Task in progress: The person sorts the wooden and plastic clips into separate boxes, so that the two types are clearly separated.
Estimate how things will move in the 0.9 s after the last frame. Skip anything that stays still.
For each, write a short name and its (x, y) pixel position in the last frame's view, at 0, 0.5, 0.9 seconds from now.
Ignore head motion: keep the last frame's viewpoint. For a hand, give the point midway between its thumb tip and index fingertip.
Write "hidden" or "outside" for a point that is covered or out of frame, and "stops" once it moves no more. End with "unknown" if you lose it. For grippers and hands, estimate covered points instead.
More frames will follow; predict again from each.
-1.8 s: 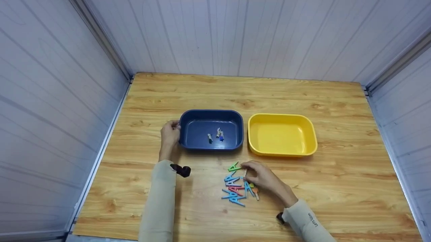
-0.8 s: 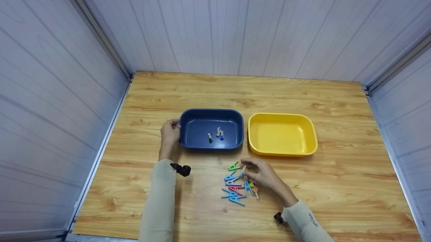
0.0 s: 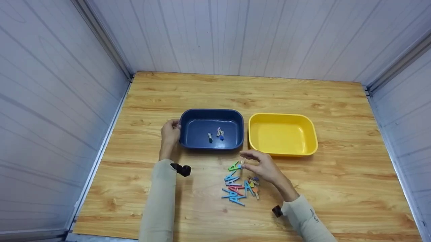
wooden clip with light blue decoration: (241, 164) (238, 155) (235, 149)
right hand: (239, 158) (235, 150) (233, 143)

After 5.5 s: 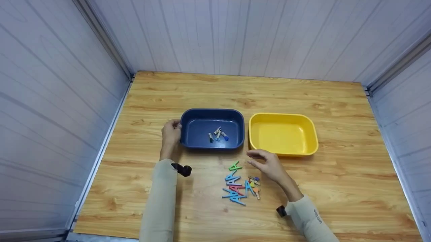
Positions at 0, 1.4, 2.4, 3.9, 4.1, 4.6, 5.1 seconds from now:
wooden clip with purple decoration: (255, 179) (255, 179) (256, 177) (248, 163) (244, 159) (237, 147) (232, 138)
right hand: (246, 156) (252, 175) (255, 170) (248, 157) (245, 152) (238, 142) (234, 133)

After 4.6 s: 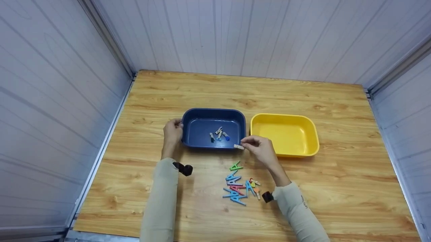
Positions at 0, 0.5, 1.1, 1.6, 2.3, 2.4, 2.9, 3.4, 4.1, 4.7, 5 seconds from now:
wooden clip with purple decoration: (238, 147) (233, 138) (229, 132) (227, 131) stops
right hand: (240, 142) (235, 133) (230, 127) (228, 125) (235, 127) (236, 128) (243, 140) (251, 155) (253, 168) (254, 176) (253, 177)

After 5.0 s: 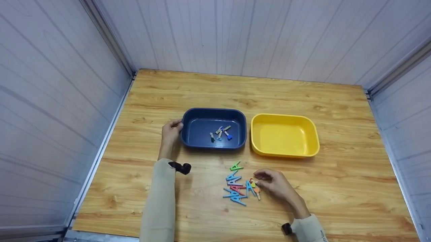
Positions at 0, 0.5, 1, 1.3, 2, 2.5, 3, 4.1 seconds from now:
wooden clip with red decoration: (255, 182) (254, 180) (254, 179) (254, 175) (253, 168) (249, 162) (245, 152) (235, 134)
right hand: (253, 177) (252, 178) (254, 176) (254, 173) (253, 165) (249, 159) (244, 149) (233, 130)

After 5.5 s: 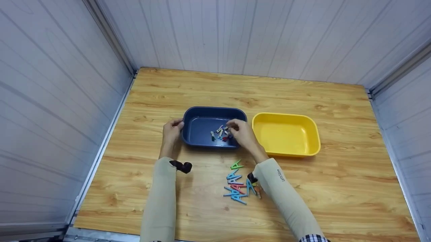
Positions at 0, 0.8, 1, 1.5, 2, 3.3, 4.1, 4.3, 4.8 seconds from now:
right hand: (226, 125) (234, 126) (236, 126) (240, 136) (245, 150) (250, 177) (249, 181) (249, 180) (253, 173)

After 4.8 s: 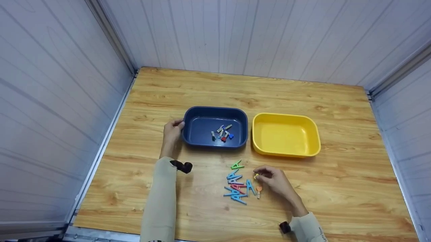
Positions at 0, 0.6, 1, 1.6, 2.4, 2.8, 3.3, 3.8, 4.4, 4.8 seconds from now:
wooden clip with yellow decoration: (257, 176) (256, 173) (255, 170) (253, 158) (245, 142) (240, 137) (235, 131) (230, 130) (226, 143) (226, 143)
right hand: (253, 173) (253, 170) (253, 167) (249, 154) (241, 138) (238, 133) (232, 128) (227, 126) (223, 124) (227, 124)

